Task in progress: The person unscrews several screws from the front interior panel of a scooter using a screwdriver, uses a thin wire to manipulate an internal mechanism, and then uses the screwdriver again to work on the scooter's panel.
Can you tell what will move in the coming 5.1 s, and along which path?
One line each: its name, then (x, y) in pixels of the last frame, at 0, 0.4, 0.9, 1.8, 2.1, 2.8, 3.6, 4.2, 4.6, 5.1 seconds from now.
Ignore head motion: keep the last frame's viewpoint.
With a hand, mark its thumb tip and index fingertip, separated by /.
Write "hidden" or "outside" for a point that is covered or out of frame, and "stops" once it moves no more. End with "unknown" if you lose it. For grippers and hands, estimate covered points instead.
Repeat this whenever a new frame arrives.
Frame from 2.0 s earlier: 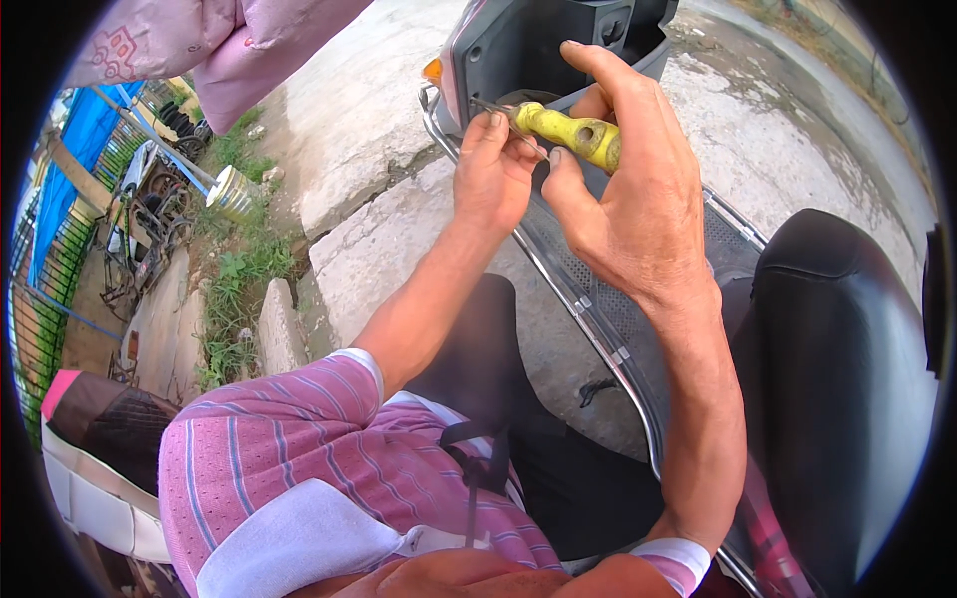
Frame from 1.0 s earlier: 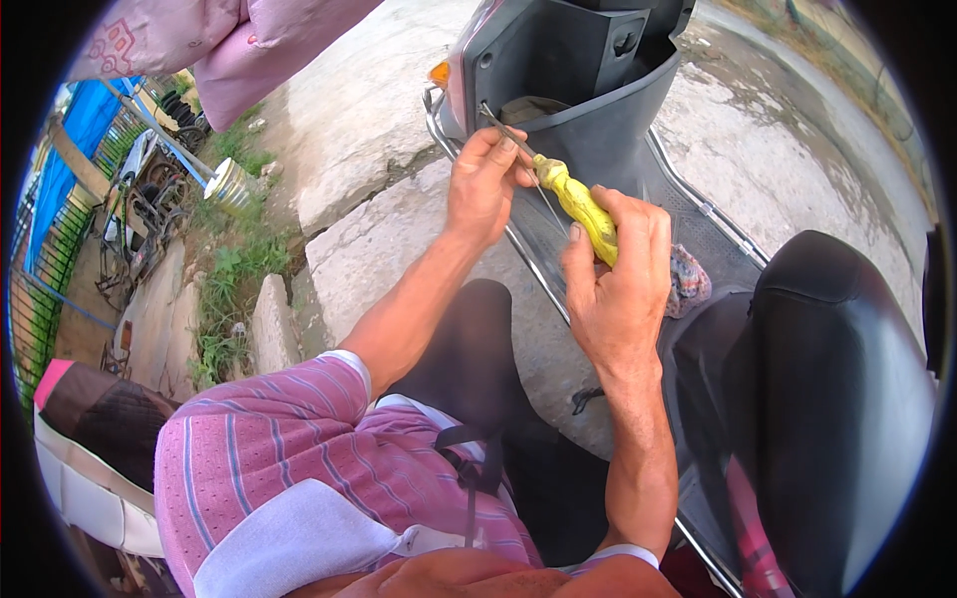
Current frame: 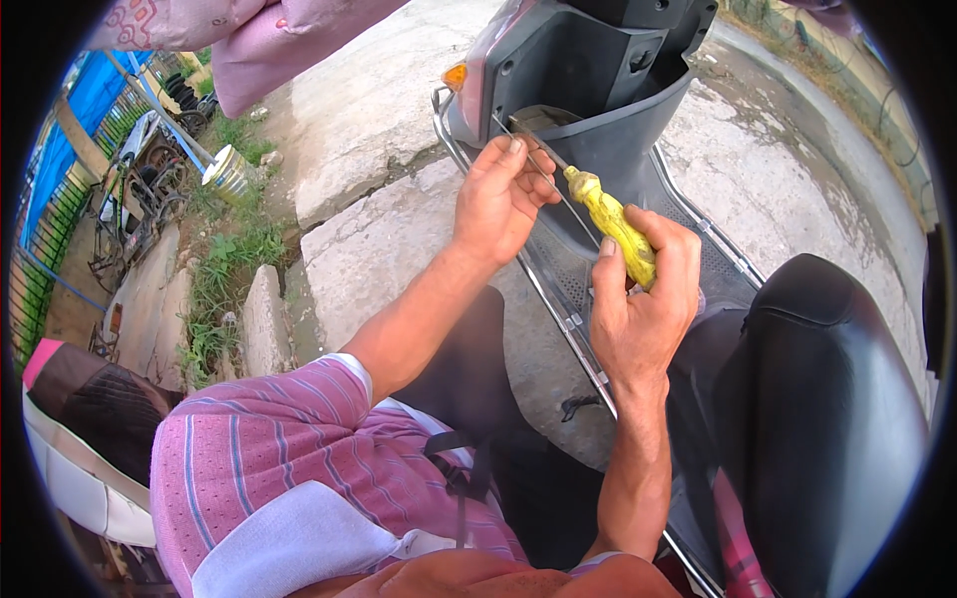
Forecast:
yellow-handled screwdriver: (595, 199) (583, 178) (584, 174) (584, 146) (579, 170) (591, 130) (589, 124) (599, 134) (664, 211) (631, 325)
thin metal wire: (550, 181) (550, 181) (549, 180) (552, 167) (528, 206) (521, 205) (520, 202) (513, 210) (549, 217) (518, 333)
left hand: (510, 143)/(527, 147) (518, 138)/(533, 140) (520, 150)/(535, 152) (514, 128)/(529, 132) (510, 138)/(523, 142) (509, 139)/(520, 147) (511, 139)/(519, 148) (507, 142)/(516, 151) (553, 174)/(560, 181) (520, 275)/(523, 280)
right hand: (614, 246)/(634, 211) (607, 218)/(621, 181) (608, 216)/(623, 178) (611, 181)/(626, 152) (597, 206)/(616, 173) (628, 153)/(630, 129) (623, 141)/(629, 113) (636, 155)/(648, 124) (675, 235)/(691, 214) (644, 333)/(656, 325)

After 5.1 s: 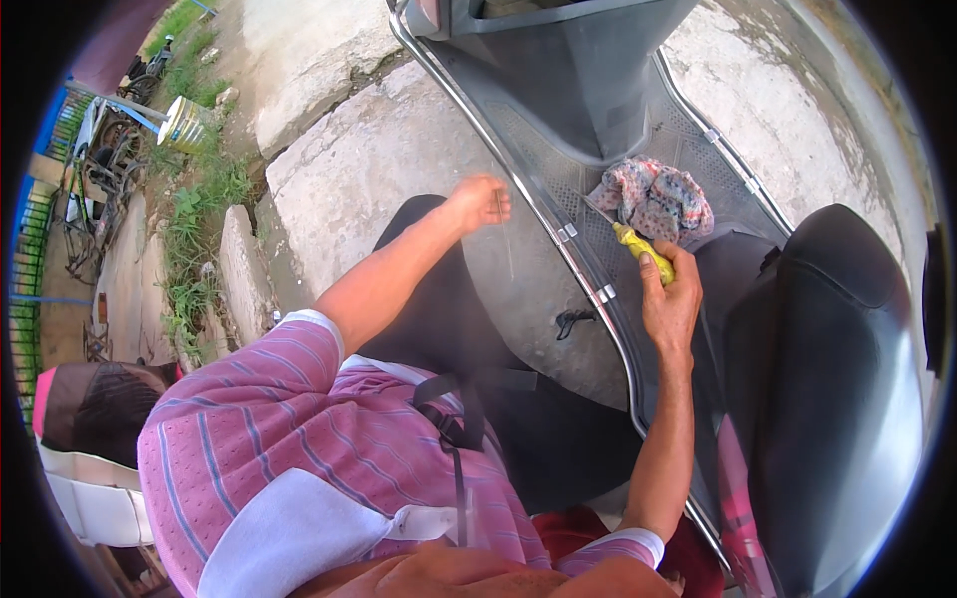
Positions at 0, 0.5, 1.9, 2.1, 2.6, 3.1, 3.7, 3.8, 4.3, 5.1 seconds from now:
yellow-handled screwdriver: (636, 245) (624, 267) (624, 269) (624, 270) (622, 267) (621, 263) (623, 268) (624, 270) (626, 273) (628, 265)
left hand: (504, 182)/(507, 188) (531, 353)/(527, 348) (593, 291)/(598, 288) (638, 177)/(635, 175) (605, 170)/(605, 136) outside outside outside outside outside
right hand: (651, 256)/(663, 247) (630, 284)/(641, 276) (628, 283)/(639, 276) (628, 284)/(640, 277) (627, 282)/(639, 276) (628, 280)/(638, 276) (628, 284)/(639, 278) (628, 283)/(639, 277) (629, 288)/(641, 282) (633, 275)/(645, 271)

